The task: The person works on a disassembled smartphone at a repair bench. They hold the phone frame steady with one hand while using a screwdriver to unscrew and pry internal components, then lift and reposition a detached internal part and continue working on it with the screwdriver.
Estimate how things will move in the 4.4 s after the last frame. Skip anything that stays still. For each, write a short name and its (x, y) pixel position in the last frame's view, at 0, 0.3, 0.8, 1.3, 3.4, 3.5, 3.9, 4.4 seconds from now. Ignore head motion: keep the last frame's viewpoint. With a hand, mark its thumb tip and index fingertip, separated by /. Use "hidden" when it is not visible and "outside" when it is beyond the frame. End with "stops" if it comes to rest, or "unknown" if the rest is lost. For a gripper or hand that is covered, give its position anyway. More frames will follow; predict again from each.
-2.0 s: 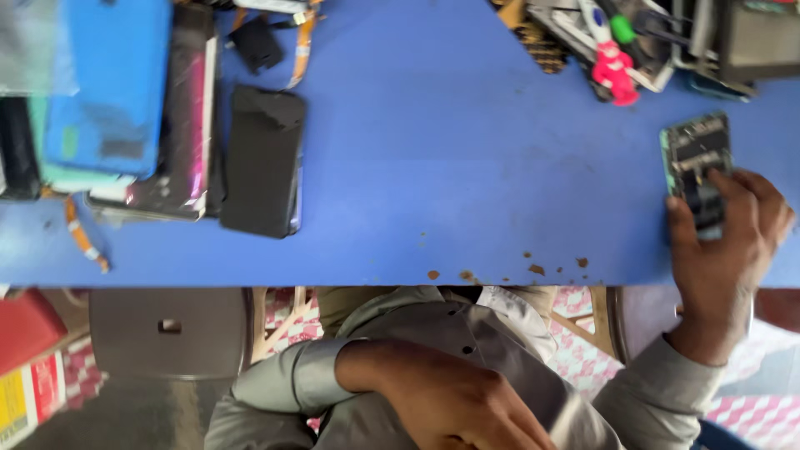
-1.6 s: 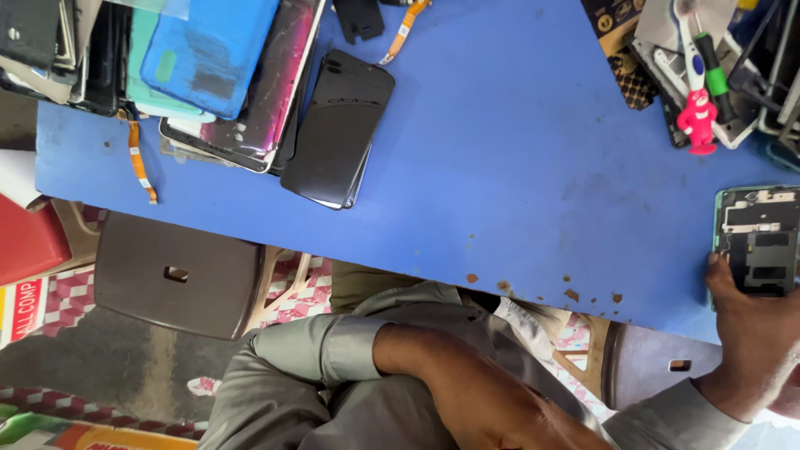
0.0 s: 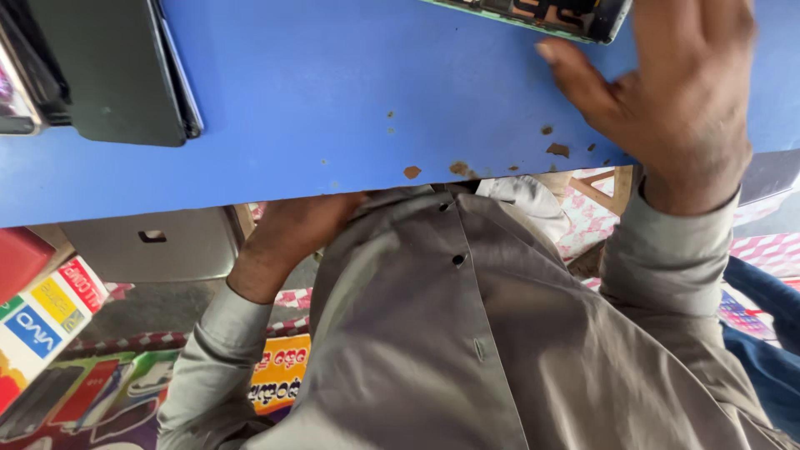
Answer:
disassembled smartphone frame with green edge: (538, 10) (538, 10) (538, 10) (538, 10) outside outside outside outside
left hand: (369, 193)/(373, 167) (310, 161)/(302, 138) (262, 91)/(245, 68) (261, 91)/(245, 66) (473, 45)/outside (472, 41)/outside (480, 29)/outside (468, 14)/outside
right hand: (593, 59)/(629, 0) (672, 46)/(669, 11) (711, 7)/outside outside unknown

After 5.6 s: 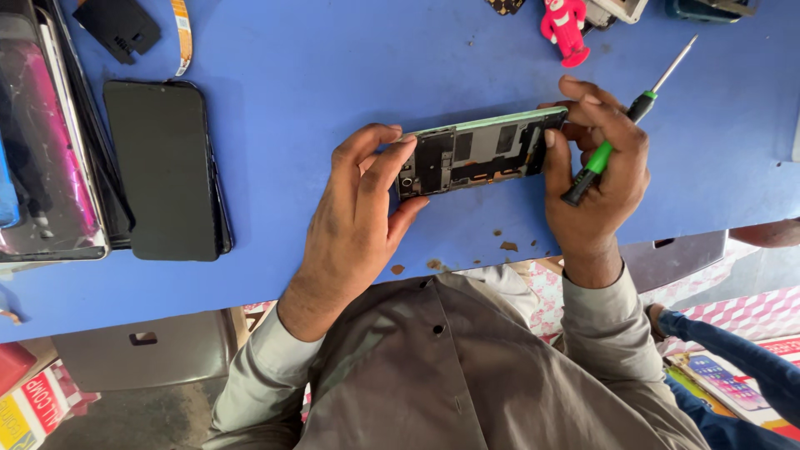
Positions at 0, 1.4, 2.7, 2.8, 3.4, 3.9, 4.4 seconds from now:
green and black screwdriver: (628, 121) (616, 123) (612, 119) (611, 118) (599, 119) (597, 118) (591, 121)
right hand: (553, 126)/(592, 108) (547, 126)/(574, 114) (544, 126)/(572, 117) (547, 125)/(572, 116) (542, 132)/(563, 112) (537, 134)/(560, 114) (528, 138)/(554, 112)

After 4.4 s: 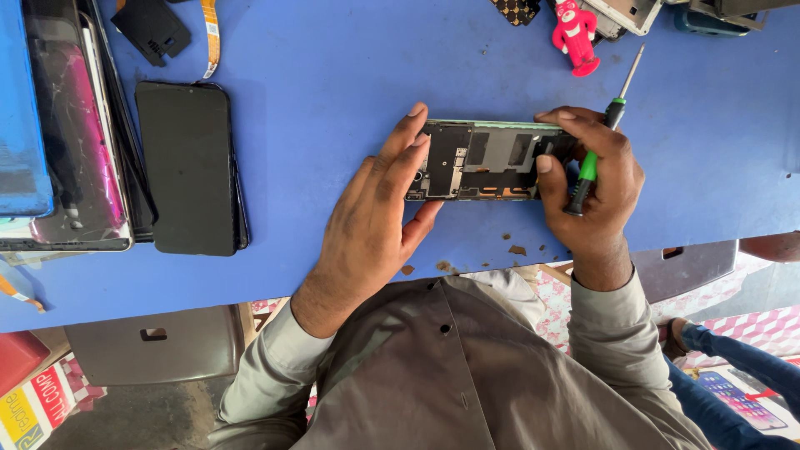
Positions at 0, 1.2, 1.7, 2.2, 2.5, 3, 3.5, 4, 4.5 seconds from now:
disassembled smartphone frame with green edge: (488, 160) (468, 186) (459, 184) (456, 176) (455, 175) (456, 177) (454, 180) (451, 187) (452, 175)
green and black screwdriver: (604, 131) (589, 158) (632, 155) (618, 152) (643, 159) (600, 198) (639, 213) (631, 171) (605, 152)
left hand: (441, 201)/(424, 137) (422, 227)/(411, 151) (425, 232)/(396, 148) (423, 227)/(390, 126) (428, 227)/(388, 130) (413, 201)/(385, 144) (410, 198)/(393, 157) (423, 226)/(397, 166) (418, 206)/(393, 158)
right hand: (542, 147)/(568, 121) (543, 165)/(554, 152) (594, 160)/(597, 138) (586, 155)/(584, 142) (616, 167)/(611, 146) (649, 239)/(590, 174) (646, 204)/(651, 198) (593, 159)/(717, 154) (576, 140)/(709, 145)

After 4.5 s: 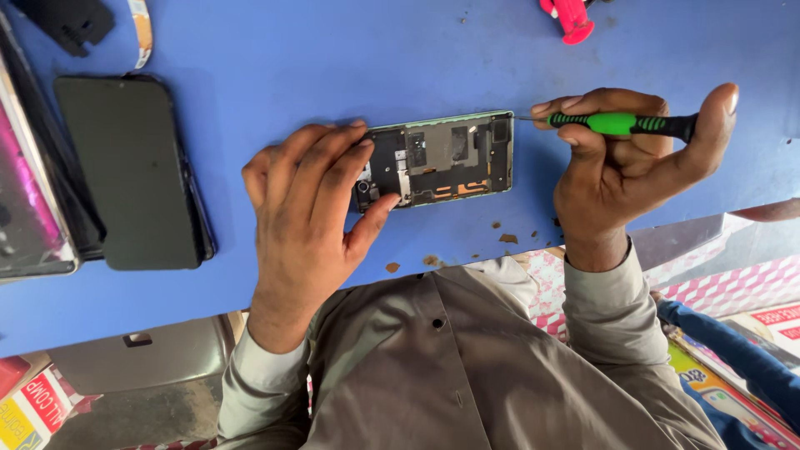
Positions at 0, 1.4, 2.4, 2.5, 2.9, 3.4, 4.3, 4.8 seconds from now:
green and black screwdriver: (602, 122) (576, 114) (574, 112) (570, 114) (584, 109) (576, 113) (574, 112) (569, 110)
right hand: (569, 111)/(724, 108) (543, 114)/(633, 82) (539, 129)/(618, 82) (541, 129)/(614, 89) (553, 117)/(636, 74) (547, 128)/(626, 84) (533, 135)/(614, 90) (551, 122)/(602, 83)

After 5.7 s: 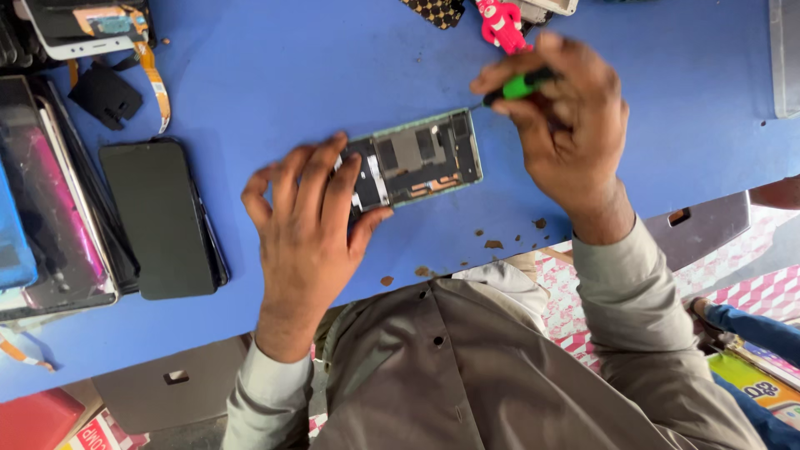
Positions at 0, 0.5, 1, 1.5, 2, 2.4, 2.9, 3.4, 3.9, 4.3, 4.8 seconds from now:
disassembled smartphone frame with green edge: (406, 162) (398, 140) (398, 137) (399, 135) (401, 134) (398, 134) (393, 135) stops
green and black screwdriver: (512, 89) (495, 60) (509, 54) (540, 25) (541, 32) (506, 47) (470, 74) (477, 61) (480, 61) (474, 67) (470, 76)
left hand: (389, 214)/(351, 159) (375, 194)/(342, 132) (379, 196)/(344, 132) (378, 176)/(345, 126) (378, 136)/(356, 105) (373, 133)/(350, 108) (356, 126)/(339, 103) (347, 108)/(329, 90) stops
right hand: (502, 89)/(548, 39) (474, 77)/(508, 14) (499, 62)/outside (541, 45)/outside (519, 46)/outside (494, 61)/outside (454, 96)/(481, 36) (474, 74)/(488, 32) (469, 98)/(496, 27) (461, 104)/(482, 37) (460, 94)/(484, 27)

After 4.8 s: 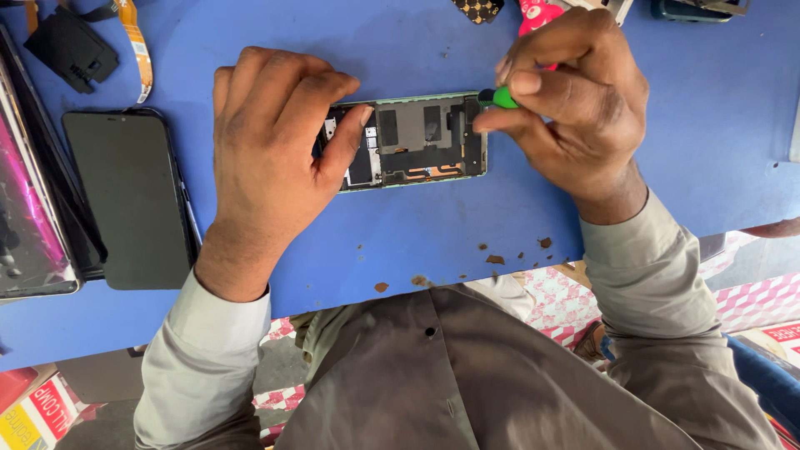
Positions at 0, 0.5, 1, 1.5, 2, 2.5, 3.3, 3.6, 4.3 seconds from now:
green and black screwdriver: (502, 98) (509, 90) (518, 83) (525, 72) (511, 90) (521, 76) (528, 70) (540, 59) (528, 126)
right hand: (485, 112)/(530, 50) (498, 105)/(546, 45) (497, 111)/(542, 52) (491, 109)/(533, 54) (490, 101)/(536, 54) (506, 87)/(543, 28) (499, 92)/(553, 17) (517, 68)/outside (509, 105)/(499, 83)

